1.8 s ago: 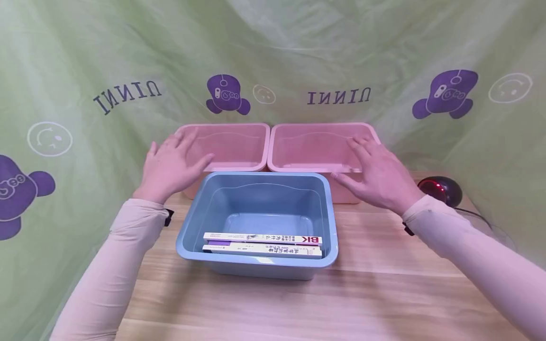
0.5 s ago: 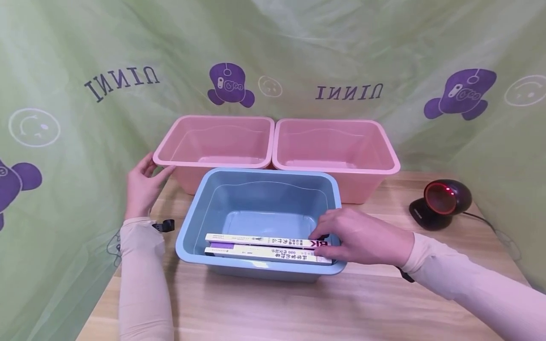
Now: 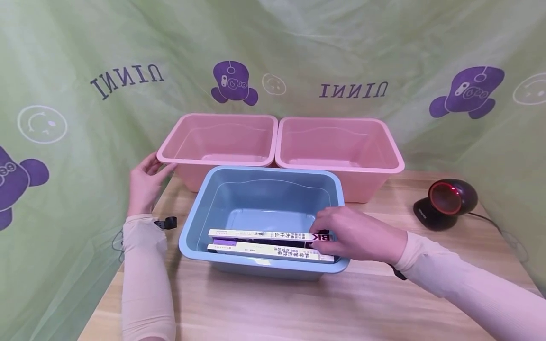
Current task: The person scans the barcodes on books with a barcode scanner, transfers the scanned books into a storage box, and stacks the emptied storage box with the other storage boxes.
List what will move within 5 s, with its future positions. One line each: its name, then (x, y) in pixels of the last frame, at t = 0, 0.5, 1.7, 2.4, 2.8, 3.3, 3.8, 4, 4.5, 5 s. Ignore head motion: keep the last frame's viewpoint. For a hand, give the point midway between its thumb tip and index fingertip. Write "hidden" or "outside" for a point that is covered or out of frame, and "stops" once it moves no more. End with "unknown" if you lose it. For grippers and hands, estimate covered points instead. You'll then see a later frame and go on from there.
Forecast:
DK book with dark photo cover: (268, 238) (269, 237) (267, 229) (286, 196) (315, 175) (378, 173) (407, 187) (410, 196) (406, 228) (415, 241)
right hand: (318, 246) (318, 245) (309, 234) (345, 200) (375, 185) (425, 183) (464, 207) (466, 219) (453, 244) (466, 257)

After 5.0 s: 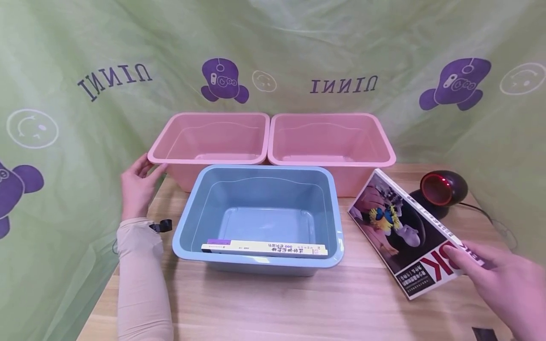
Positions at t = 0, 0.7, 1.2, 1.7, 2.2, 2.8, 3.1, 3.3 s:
DK book with dark photo cover: (407, 234) (424, 234) (399, 232) (402, 208) (399, 175) (338, 150) (277, 132) (246, 124)
right hand: (456, 247) (475, 249) (444, 245) (451, 216) (452, 171) (385, 136) (316, 114) (284, 105)

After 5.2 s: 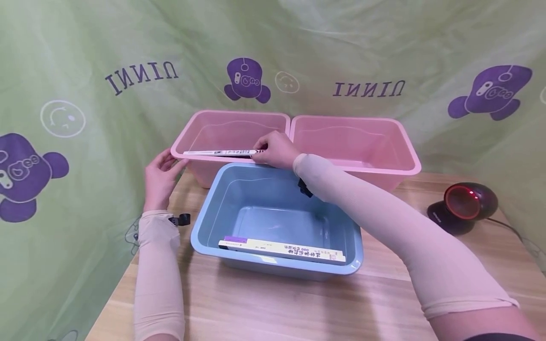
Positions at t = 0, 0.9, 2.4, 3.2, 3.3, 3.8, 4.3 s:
right hand: (252, 155) (283, 147) (335, 259) (337, 257) (337, 256) (327, 251) (320, 243)

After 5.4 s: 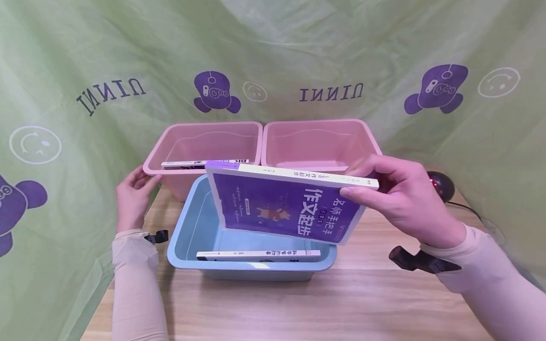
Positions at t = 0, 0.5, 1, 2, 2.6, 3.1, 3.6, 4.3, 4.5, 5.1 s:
purple book: (288, 202) (317, 198) (357, 194) (411, 200) (405, 218) (407, 230) (414, 233) (401, 228) (400, 222) (393, 177)
right hand: (346, 190) (373, 188) (415, 189) (476, 201) (458, 222) (454, 234) (461, 239) (448, 229) (449, 223) (446, 170)

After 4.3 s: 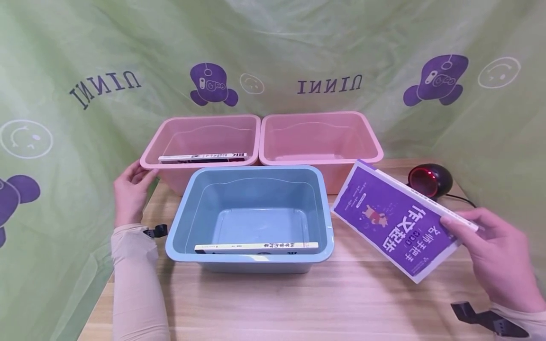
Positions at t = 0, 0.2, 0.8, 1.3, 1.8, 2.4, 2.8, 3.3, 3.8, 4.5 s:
purple book: (399, 221) (398, 215) (392, 170) (330, 148) (280, 135) (236, 121) (211, 125) (198, 140) (198, 147) (199, 156)
right hand: (446, 221) (447, 215) (445, 162) (372, 131) (310, 114) (257, 99) (226, 103) (213, 120) (213, 135) (225, 154)

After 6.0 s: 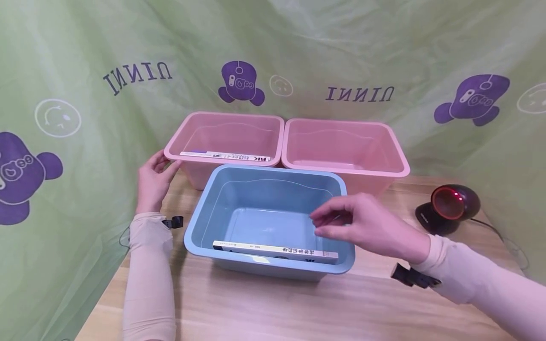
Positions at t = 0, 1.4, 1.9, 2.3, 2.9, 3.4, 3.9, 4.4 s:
white book with astronomer illustration: (275, 252) (272, 249) (272, 246) (278, 238) (294, 202) (323, 186) (363, 189) (414, 204)
right hand: (314, 230) (309, 257) (309, 250) (315, 239) (347, 209) (381, 193) (419, 199) (477, 216)

